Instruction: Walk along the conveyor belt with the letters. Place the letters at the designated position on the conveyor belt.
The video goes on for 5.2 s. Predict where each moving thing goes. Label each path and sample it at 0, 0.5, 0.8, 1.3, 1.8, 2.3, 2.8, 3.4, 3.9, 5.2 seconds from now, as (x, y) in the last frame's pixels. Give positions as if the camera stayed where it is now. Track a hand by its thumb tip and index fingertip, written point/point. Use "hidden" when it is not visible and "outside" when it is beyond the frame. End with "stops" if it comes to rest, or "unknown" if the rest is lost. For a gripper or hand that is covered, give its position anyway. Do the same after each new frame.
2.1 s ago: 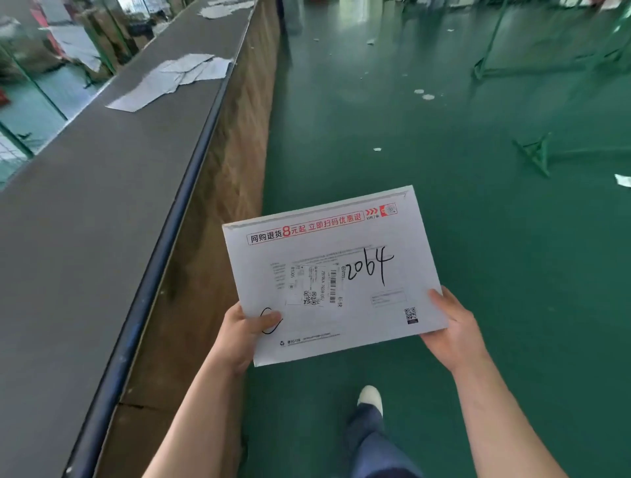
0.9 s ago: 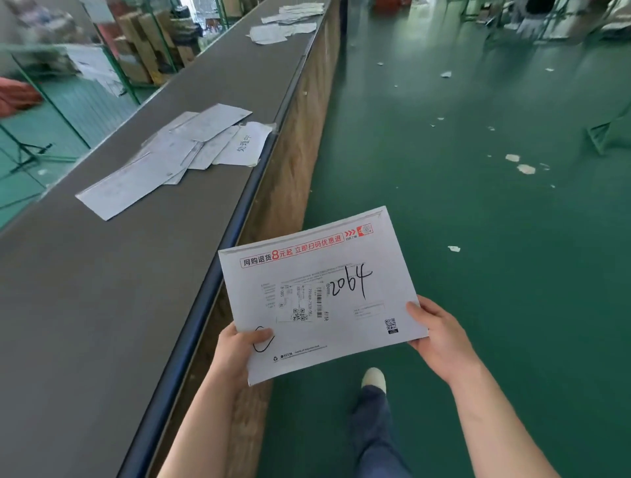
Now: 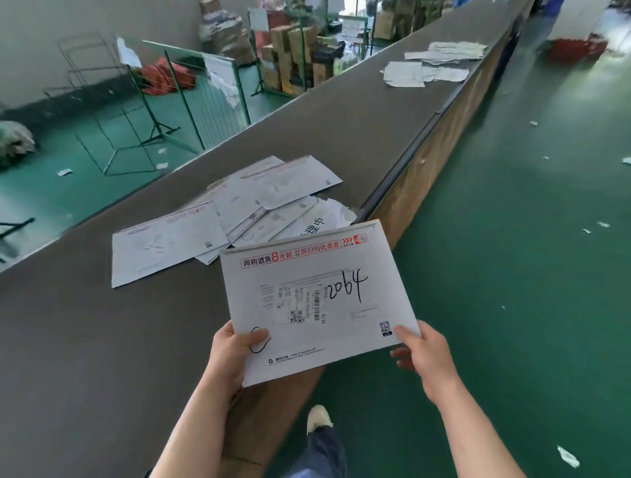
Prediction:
white envelope marked C 2064: (317, 301) (294, 202) (284, 153) (290, 160) (290, 160) hidden hidden hidden hidden hidden
left hand: (267, 339)/(262, 323) (246, 237)/(242, 232) (256, 225)/(248, 222) (294, 198)/(288, 196) (355, 167)/(353, 165) (430, 119)/(431, 117) (477, 91)/(479, 88) (496, 58)/(496, 58) (528, 44)/(528, 45) (470, 45)/(468, 46)
right hand: (398, 331)/(393, 328) (351, 206)/(348, 206) (331, 162)/(328, 162) (336, 177)/(336, 184) (386, 156)/(384, 160) (469, 128)/(465, 131) (496, 100)/(493, 103) (521, 48)/(517, 51) (545, 39)/(542, 41) (477, 38)/(475, 41)

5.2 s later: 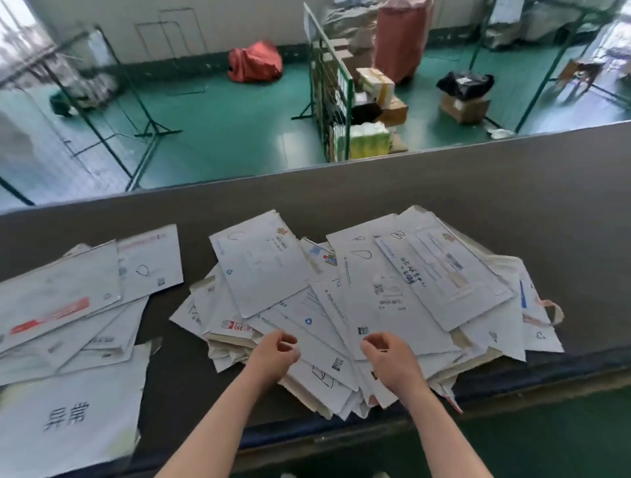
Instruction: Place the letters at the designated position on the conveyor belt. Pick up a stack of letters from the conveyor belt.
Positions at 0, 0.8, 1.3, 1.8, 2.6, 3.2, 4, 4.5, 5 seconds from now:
EMS envelope marked B: (442, 271) (442, 271) (442, 271) (442, 271) (442, 271) (450, 282) (454, 296) (457, 284) (406, 306)
white envelope marked D: (386, 291) (364, 320) (362, 333) (363, 347) (327, 361) (366, 377) (415, 389) (427, 389) (423, 420)
white envelope marked A: hidden (357, 418) (357, 418) (349, 442) (288, 455) outside outside outside outside
left hand: (298, 351)/(297, 342) (315, 332)/(289, 313) (310, 351)/(295, 338) (306, 361)/(312, 358) (278, 345)/(284, 334) (319, 382)/(312, 372) (361, 388)/(354, 375) (376, 384)/(363, 372) (354, 402)/(348, 388)
right hand: (363, 341)/(363, 339) (354, 378)/(357, 356) (387, 381)/(431, 364) (400, 396)/(420, 383) (407, 369)/(407, 361) (448, 344)/(447, 334) (498, 327)/(537, 306) (517, 315)/(524, 307) (472, 329)/(471, 315)

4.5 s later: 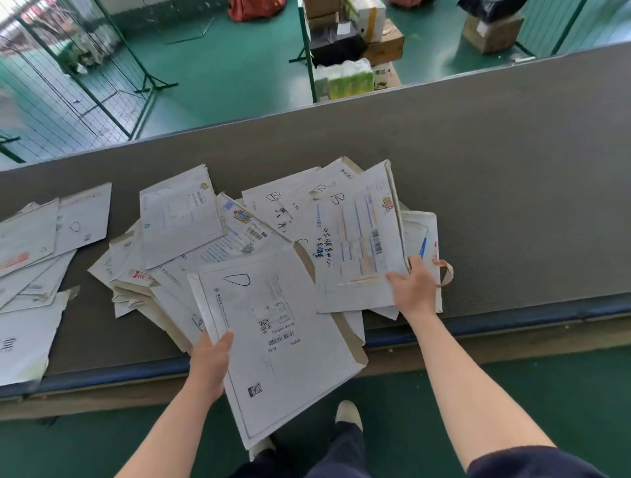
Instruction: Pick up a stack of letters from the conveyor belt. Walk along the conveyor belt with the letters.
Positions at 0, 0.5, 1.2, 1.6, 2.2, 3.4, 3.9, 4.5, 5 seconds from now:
EMS envelope marked B: (359, 241) (280, 263) (6, 467) outside outside outside outside outside outside
white envelope marked D: (278, 340) (262, 366) outside outside outside outside outside outside outside
white envelope marked A: (236, 446) (236, 450) outside outside outside outside hidden hidden hidden
left hand: (231, 333)/(229, 323) (204, 348)/(206, 335) outside outside outside outside outside outside outside
right hand: (392, 273)/(402, 265) (327, 286)/(329, 273) (98, 406)/(90, 387) outside outside outside outside outside outside

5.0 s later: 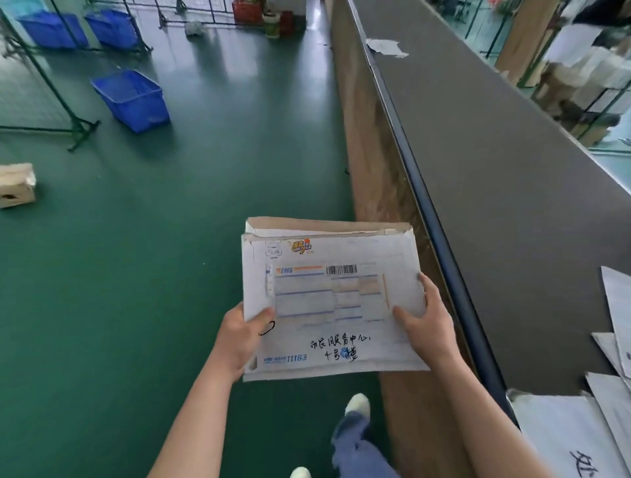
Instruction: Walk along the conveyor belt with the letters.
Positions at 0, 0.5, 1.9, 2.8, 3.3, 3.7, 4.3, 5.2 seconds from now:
EMS envelope marked B: (332, 301) (342, 180) (337, 51) (413, 22) (412, 45) (410, 44) (410, 44) hidden
white envelope marked D: (320, 227) (340, 116) (324, 52) (363, 14) (369, 19) (374, 27) (361, 42) (365, 101)
white envelope marked A: hidden hidden (329, 58) (354, 26) (353, 27) (354, 31) (343, 45) (349, 97)
left hand: (273, 309)/(276, 298) (310, 163)/(312, 158) (310, 36)/(310, 44) (348, 6)/(349, 9) (358, 10)/(358, 13) (367, 20)/(367, 22) (371, 35)/(371, 37) (388, 95)/(383, 99)
right hand: (394, 305)/(420, 271) (387, 166)/(391, 162) (355, 38)/(357, 41) (404, 21)/(407, 20) (406, 36)/(407, 47) (385, 29)/(385, 36) (346, 48)/(350, 53) (339, 101)/(336, 109)

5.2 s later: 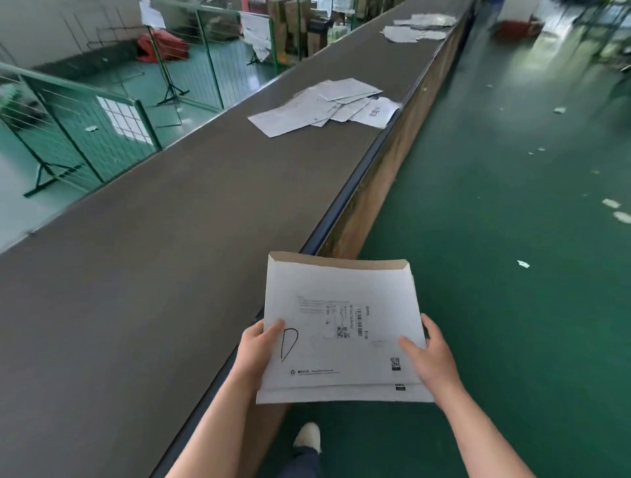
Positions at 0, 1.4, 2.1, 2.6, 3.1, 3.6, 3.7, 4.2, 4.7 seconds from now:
white envelope marked D: (342, 320) (463, 94) (485, 57) (478, 42) (494, 34) (469, 18) (462, 17) (434, 21) (420, 7)
white envelope marked A: (345, 395) (463, 116) (483, 73) (469, 54) (481, 45) (468, 32) (463, 30) (433, 31) (435, 30)
left hand: (282, 323)/(287, 331) (437, 102)/(433, 103) (464, 58)/(461, 60) (461, 42)/(458, 44) (475, 35)/(470, 38) (462, 24)/(454, 29) (457, 23)/(450, 28) (432, 34)/(427, 32) (439, 31)/(434, 31)
right hand: (401, 338)/(413, 314) (498, 103)/(508, 88) (513, 65)/(519, 59) (499, 47)/(498, 46) (508, 43)/(508, 40) (485, 23)/(483, 22) (477, 21)/(476, 20) (447, 22)/(446, 20) (430, 8)/(428, 12)

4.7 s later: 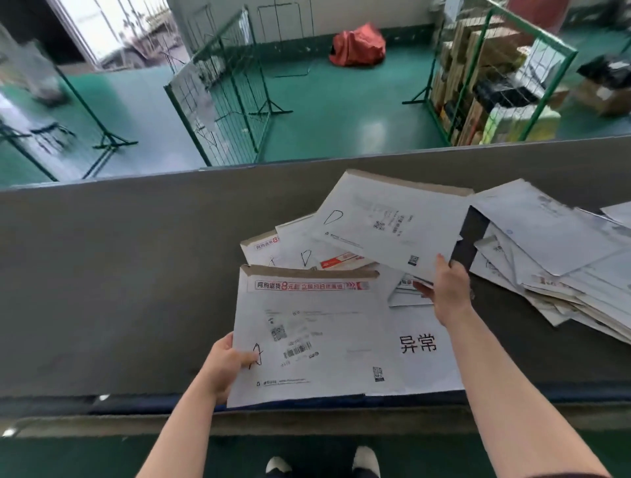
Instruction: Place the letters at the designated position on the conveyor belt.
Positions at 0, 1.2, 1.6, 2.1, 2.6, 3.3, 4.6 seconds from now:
white envelope marked A: (311, 335) outside outside outside outside outside outside
left hand: (257, 359)/(259, 340) outside outside outside outside outside outside
right hand: (436, 252)/(430, 257) (78, 470)/(90, 450) outside outside outside outside outside

